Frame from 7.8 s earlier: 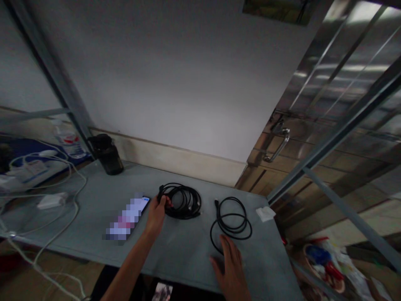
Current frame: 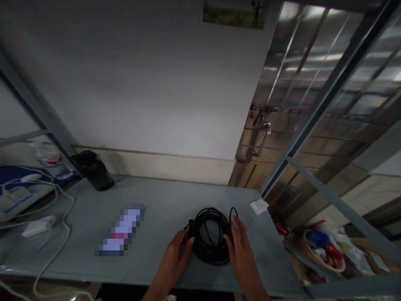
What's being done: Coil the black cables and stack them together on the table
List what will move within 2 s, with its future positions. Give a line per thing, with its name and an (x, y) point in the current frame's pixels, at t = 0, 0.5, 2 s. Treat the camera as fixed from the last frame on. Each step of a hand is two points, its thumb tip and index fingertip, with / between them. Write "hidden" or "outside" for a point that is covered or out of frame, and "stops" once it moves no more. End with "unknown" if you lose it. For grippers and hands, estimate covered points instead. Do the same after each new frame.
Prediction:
left hand: (191, 238)/(192, 228) (201, 222)/(197, 208) unknown
right hand: (227, 237)/(228, 220) (194, 258)/(197, 233) (234, 257)/(240, 243)

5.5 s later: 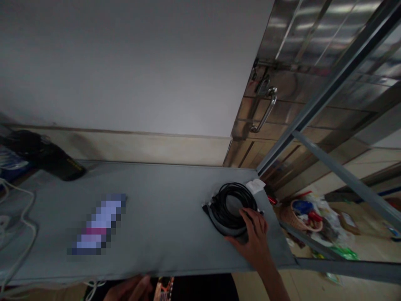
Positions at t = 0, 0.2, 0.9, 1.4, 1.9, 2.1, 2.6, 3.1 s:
right hand: (227, 235)/(241, 212) (232, 230)/(248, 214) (233, 227)/(246, 213) (225, 233)/(234, 218) (227, 230)/(232, 222) (227, 229)/(231, 221) (226, 218)/(226, 212) (232, 197)/(241, 202)

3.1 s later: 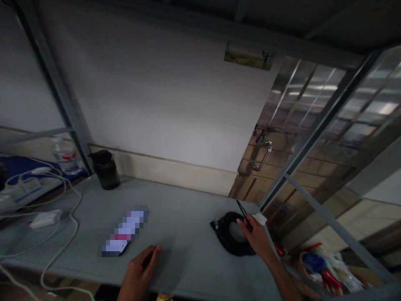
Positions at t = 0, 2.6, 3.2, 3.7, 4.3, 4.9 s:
black cable: (244, 215) (195, 266) (185, 262) (177, 258) (187, 232) (184, 228)
left hand: (162, 250)/(161, 255) (155, 267)/(158, 247) unknown

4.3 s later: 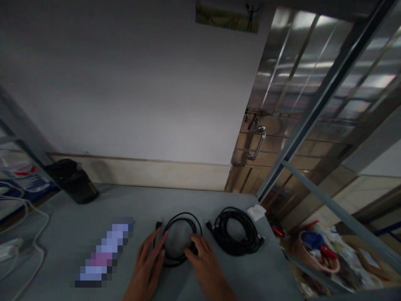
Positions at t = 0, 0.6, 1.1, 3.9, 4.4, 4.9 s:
black cable: (180, 239) (176, 235) (171, 231) stops
left hand: (162, 253)/(167, 235) (170, 257)/(165, 248) (155, 252)/(150, 242) unknown
right hand: (194, 254)/(183, 248) (232, 250)/(236, 234) (237, 251)/(237, 241) unknown

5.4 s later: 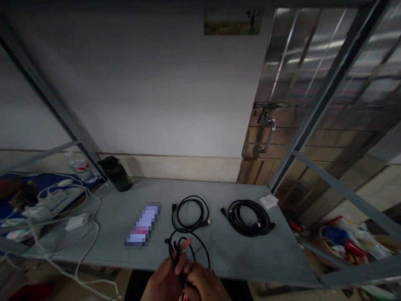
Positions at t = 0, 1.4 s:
black cable: (189, 253) (190, 208)
left hand: (176, 249)/(186, 244) (189, 224)/(191, 216)
right hand: (185, 286)/(184, 278) (222, 228)/(220, 215)

